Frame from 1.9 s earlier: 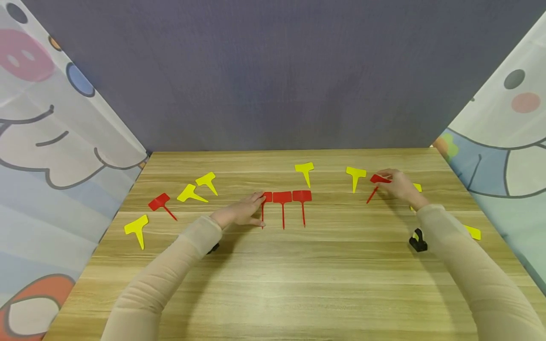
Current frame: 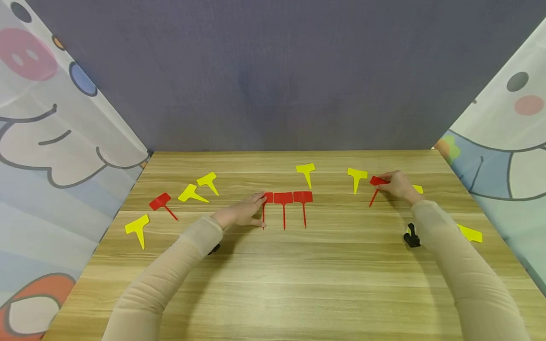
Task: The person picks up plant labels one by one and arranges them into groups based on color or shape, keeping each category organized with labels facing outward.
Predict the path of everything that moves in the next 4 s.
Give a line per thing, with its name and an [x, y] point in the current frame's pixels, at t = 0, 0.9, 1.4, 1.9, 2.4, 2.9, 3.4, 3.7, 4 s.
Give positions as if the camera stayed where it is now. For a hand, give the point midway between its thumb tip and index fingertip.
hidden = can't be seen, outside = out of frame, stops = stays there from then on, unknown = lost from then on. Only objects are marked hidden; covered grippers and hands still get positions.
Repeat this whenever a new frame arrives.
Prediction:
red T-shaped plant label: [379, 184] [380, 183] [381, 183] [373, 184] [360, 187] [347, 190] [337, 192] [333, 193] [329, 194]
right hand: [383, 183] [384, 181] [387, 179] [381, 180] [369, 182] [355, 186] [343, 189] [339, 189] [334, 190]

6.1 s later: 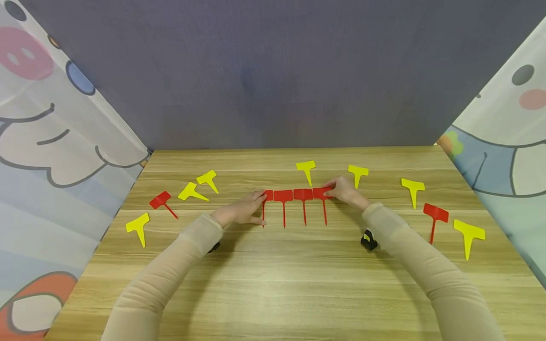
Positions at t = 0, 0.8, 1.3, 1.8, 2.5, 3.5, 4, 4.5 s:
right hand: [325, 192] [325, 192] [330, 188] [345, 193] [370, 195] [429, 197] [443, 201] [442, 206]

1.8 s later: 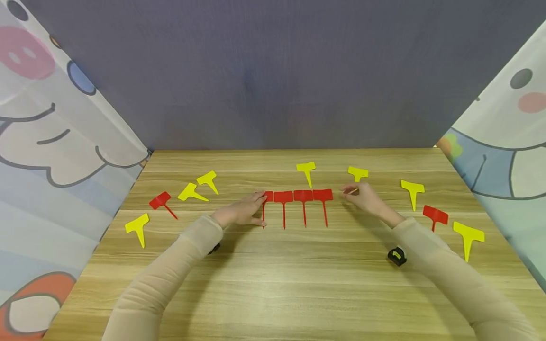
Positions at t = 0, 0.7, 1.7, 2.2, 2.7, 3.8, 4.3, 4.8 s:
right hand: [345, 194] [370, 196] [429, 199] [442, 203] [442, 208] [437, 215] stops

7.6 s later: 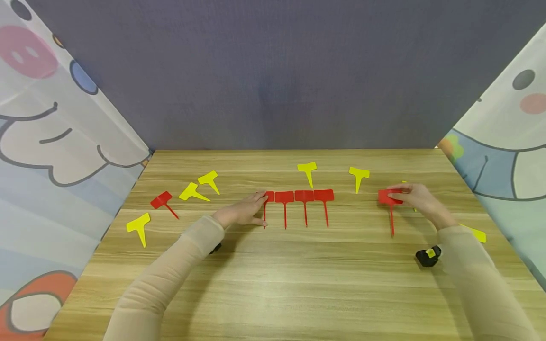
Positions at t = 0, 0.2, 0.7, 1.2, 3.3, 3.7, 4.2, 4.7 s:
red T-shaped plant label: [390, 201] [384, 199] [369, 197] [357, 196] [344, 196] stops
right hand: [392, 193] [386, 192] [371, 190] [359, 190] [346, 192] [345, 193] [341, 194] [345, 191]

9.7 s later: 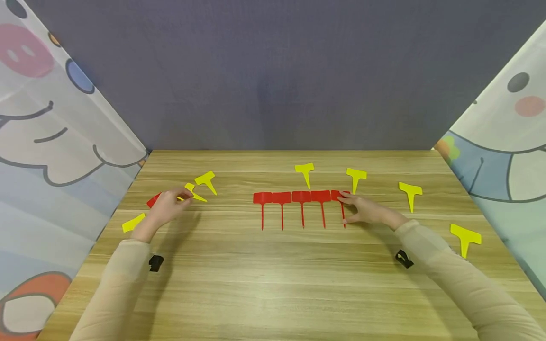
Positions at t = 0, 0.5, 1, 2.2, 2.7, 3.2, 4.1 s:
left hand: [185, 200] [168, 200] [155, 201] [152, 201] [152, 202] [150, 200] [149, 191]

